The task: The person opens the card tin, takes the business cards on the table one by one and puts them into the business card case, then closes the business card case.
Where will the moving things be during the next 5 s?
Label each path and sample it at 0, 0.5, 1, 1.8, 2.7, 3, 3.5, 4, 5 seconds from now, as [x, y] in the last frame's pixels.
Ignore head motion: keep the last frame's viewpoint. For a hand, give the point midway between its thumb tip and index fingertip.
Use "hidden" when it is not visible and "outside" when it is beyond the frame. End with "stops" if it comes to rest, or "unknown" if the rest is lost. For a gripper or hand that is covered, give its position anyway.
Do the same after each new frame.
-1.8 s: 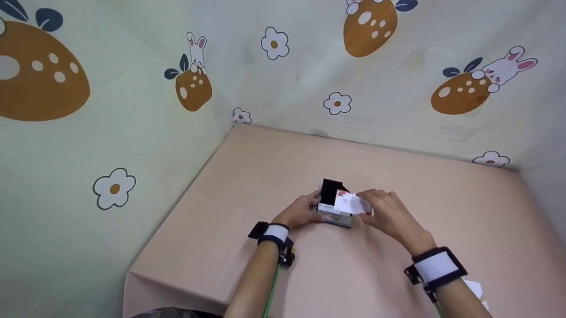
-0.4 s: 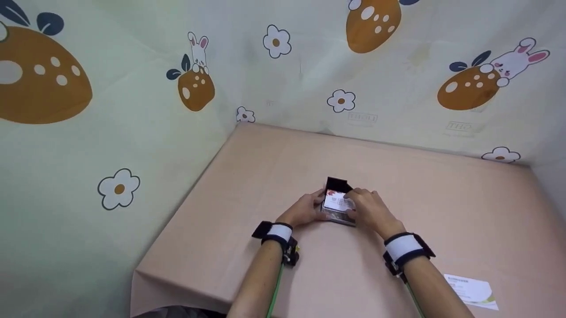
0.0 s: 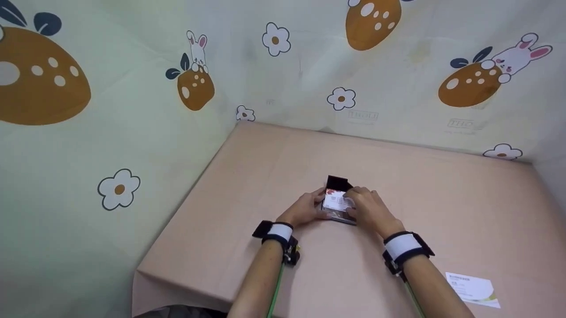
right hand: [342, 206] [342, 207] [344, 211] [345, 216] [368, 230] [386, 244] [422, 272] [443, 288] [471, 291]

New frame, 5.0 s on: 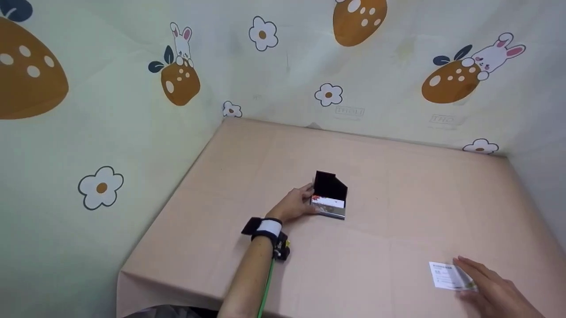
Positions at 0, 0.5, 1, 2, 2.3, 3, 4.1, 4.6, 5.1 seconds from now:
white business card with green stripe: [452, 276] [450, 278] [450, 276] [431, 257] [418, 244] [395, 219] [357, 191] [344, 183] [330, 182]
right hand: [452, 279] [454, 285] [453, 282] [437, 260] [423, 247] [399, 220] [361, 190] [346, 183] [333, 180]

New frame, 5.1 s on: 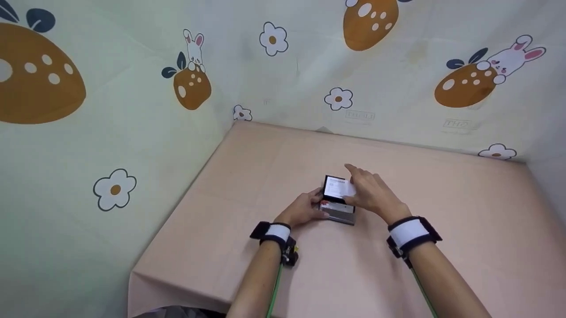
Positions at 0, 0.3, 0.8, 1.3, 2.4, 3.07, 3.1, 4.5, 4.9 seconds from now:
white business card with green stripe: [339, 188] [336, 190] [336, 200] [334, 200] [332, 204] [331, 205] [332, 205] [337, 206] hidden
right hand: [342, 185] [340, 186] [339, 205] [337, 205] [336, 211] [333, 218] [333, 218] [361, 209] [354, 220]

